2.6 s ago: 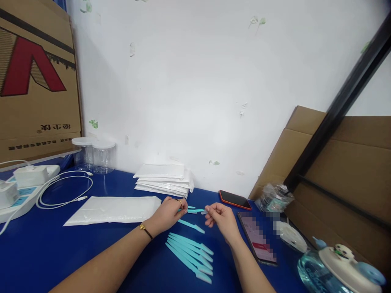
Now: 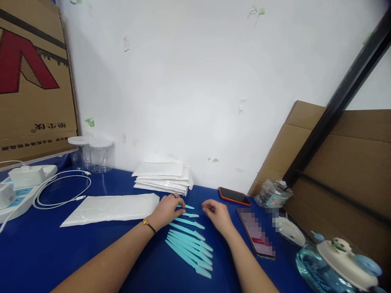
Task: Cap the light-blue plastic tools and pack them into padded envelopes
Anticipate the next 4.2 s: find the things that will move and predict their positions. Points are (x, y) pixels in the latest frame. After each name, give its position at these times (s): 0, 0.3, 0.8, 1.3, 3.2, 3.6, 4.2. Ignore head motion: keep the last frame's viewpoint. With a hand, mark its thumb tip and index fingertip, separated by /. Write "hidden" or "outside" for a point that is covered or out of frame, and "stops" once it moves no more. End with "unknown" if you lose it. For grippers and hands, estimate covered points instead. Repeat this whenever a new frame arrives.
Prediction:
bunch of light-blue plastic tools: (191, 250) (191, 250) (191, 250) (191, 250) (194, 253) (193, 259) outside
small clear plastic cap: hidden (215, 206) (206, 202) (201, 206) hidden hidden hidden
left hand: (183, 210)/(184, 209) (174, 204)/(174, 203) (178, 202)/(178, 203) (181, 205)/(180, 206) (193, 263)/(192, 252) (210, 262)/(210, 261) outside
right hand: (206, 209)/(204, 207) (219, 206)/(219, 207) (208, 204)/(209, 204) (202, 209)/(204, 208) (208, 273)/(199, 258) (184, 241)/(177, 242) outside

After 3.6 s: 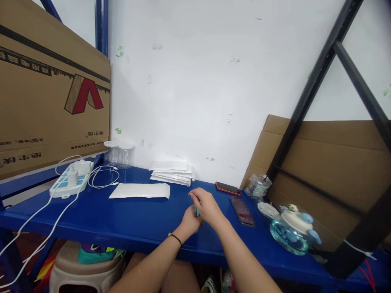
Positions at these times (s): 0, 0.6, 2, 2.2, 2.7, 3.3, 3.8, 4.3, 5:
white padded envelope: (141, 191) (141, 191) (197, 194) (198, 197) (200, 200) (203, 212) (198, 204) (191, 209) (215, 184)
bunch of light-blue plastic tools: (197, 212) (210, 222) (230, 164) (222, 165) (217, 166) (210, 182) hidden hidden hidden
left hand: (207, 216)/(207, 216) (217, 252)/(203, 246) (203, 197)/(207, 174) (206, 199)/(212, 183) (207, 197)/(214, 188) (206, 209)/(214, 201) (198, 191)/(213, 186) (197, 188)/(199, 190) (186, 187)/(188, 191)
right hand: (192, 194)/(188, 197) (202, 227)/(201, 232) (224, 153)/(221, 166) (209, 158)/(209, 167) (207, 161)/(208, 170) (200, 175)/(205, 181) (206, 177)/(204, 172) (211, 175)/(207, 170) (229, 180)/(228, 184)

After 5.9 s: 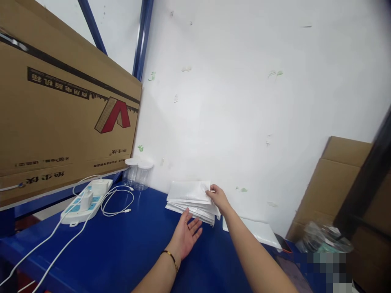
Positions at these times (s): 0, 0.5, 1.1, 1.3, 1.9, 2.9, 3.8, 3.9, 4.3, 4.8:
white padded envelope: (190, 191) (207, 240) (215, 247) (220, 239) (219, 234) (152, 227) (156, 221) stops
bunch of light-blue plastic tools: hidden hidden hidden hidden (234, 276) (216, 261) (224, 278) stops
light-blue plastic tool: hidden hidden hidden hidden hidden hidden (243, 242) (240, 239) (227, 232) (236, 231)
left hand: (187, 208)/(192, 213) (188, 210)/(186, 205) (209, 206)/(193, 193) (216, 201)/(202, 189) (209, 195)/(201, 190) (177, 252)/(182, 226) (213, 247)/(210, 248) (210, 240)/(208, 241) (201, 230)/(204, 223) (206, 241)/(206, 242)
right hand: (207, 192)/(208, 192) (225, 252)/(224, 242) (239, 239)/(237, 247) (240, 236)/(234, 242) (224, 272)/(218, 249) (220, 276)/(220, 260) (231, 253)/(230, 253) (234, 249)/(234, 249) (238, 250)/(238, 247) (234, 257)/(236, 256)

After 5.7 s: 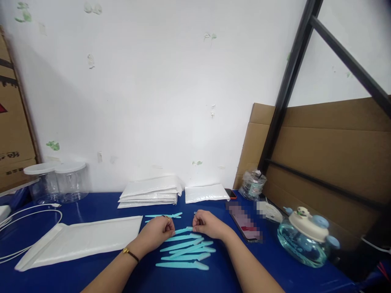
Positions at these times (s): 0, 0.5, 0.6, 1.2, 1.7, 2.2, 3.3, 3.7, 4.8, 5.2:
light-blue plastic tool: (182, 231) (174, 220) (174, 220) hidden hidden hidden hidden hidden hidden hidden
light-blue plastic tool: (182, 237) (180, 239) (183, 237) (170, 215) (169, 211) stops
light-blue plastic tool: hidden (180, 244) (180, 244) (180, 244) (177, 225) hidden hidden hidden hidden hidden
light-blue plastic tool: hidden hidden hidden (191, 249) (191, 249) (189, 249) (173, 219) hidden hidden hidden
light-blue plastic tool: hidden hidden hidden hidden hidden hidden (192, 251) (189, 246) (171, 222) hidden
light-blue plastic tool: hidden hidden hidden hidden (182, 258) (182, 258) (182, 258) (182, 258) (184, 238) (172, 224)
left hand: (173, 233)/(172, 235) (172, 232)/(170, 229) (176, 241)/(174, 237) (166, 223)/(164, 221) (164, 226)/(162, 228) (179, 240)/(175, 239) (160, 218)/(161, 216) (180, 246)/(180, 242) (180, 241)/(177, 245) (165, 220)/(166, 217)
right hand: (195, 230)/(195, 230) (196, 236)/(198, 232) (194, 241)/(195, 236) (199, 226)/(200, 224) (199, 225)/(201, 225) (208, 249)/(206, 241) (203, 220)/(204, 219) (204, 251)/(203, 247) (193, 243)/(194, 239) (200, 228)/(202, 224)

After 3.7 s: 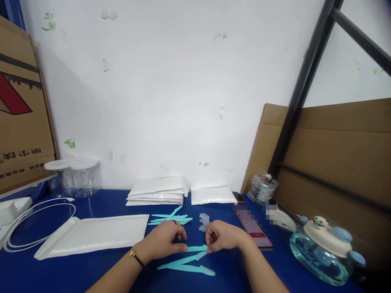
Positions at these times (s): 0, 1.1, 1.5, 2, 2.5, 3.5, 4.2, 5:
light-blue plastic tool: (195, 248) (177, 222) hidden hidden hidden hidden hidden hidden
light-blue plastic tool: (183, 260) (190, 240) (179, 224) (177, 223) hidden hidden hidden hidden
light-blue plastic tool: (189, 269) (189, 269) (189, 269) (191, 251) (178, 230) hidden hidden hidden
light-blue plastic tool: hidden hidden hidden hidden hidden (182, 227) (187, 213) (189, 216)
small clear plastic cap: hidden hidden hidden hidden hidden (203, 227) (203, 209) (199, 215)
left hand: (187, 248)/(186, 243) (187, 242)/(183, 246) (172, 220)/(172, 217) (183, 254)/(181, 253) (179, 237)/(175, 208) (175, 226)/(176, 226) (173, 213)/(172, 219) (176, 214)/(174, 220)
right hand: (211, 255)/(209, 250) (199, 245)/(201, 242) (207, 231)/(209, 227) (205, 258)/(205, 253) (205, 219)/(205, 205) (206, 229)/(207, 227) (206, 209)/(206, 208) (202, 210)/(202, 215)

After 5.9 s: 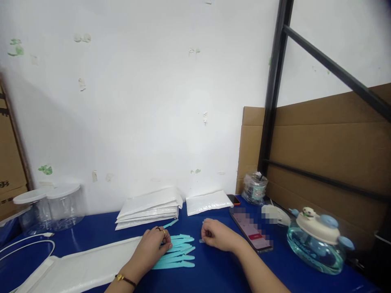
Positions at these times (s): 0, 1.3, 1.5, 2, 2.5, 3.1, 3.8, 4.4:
light-blue plastic tool: (179, 238) (181, 236) (172, 226) stops
light-blue plastic tool: hidden hidden (174, 239) (177, 239) (177, 237) (179, 231) (174, 228) (171, 228)
small clear plastic cap: (202, 240) (192, 231) (181, 222) stops
small clear plastic cap: hidden hidden (210, 242) (201, 244) (198, 231) (196, 223) (182, 225) hidden
small clear plastic cap: hidden hidden hidden hidden hidden hidden (207, 231) (200, 239)
left hand: (169, 245)/(169, 245) (174, 236)/(172, 239) (163, 228)/(163, 229) (164, 241)/(165, 242) (167, 244)/(166, 246) (170, 233)/(169, 237) (162, 230)/(163, 230) (164, 244)/(165, 248)
right hand: (207, 240)/(205, 242) (193, 236)/(196, 234) (206, 232)/(207, 231) (209, 247)/(207, 248) (203, 234)/(202, 236) (199, 223)/(200, 222) (206, 222)/(202, 222) (205, 242)/(204, 239)

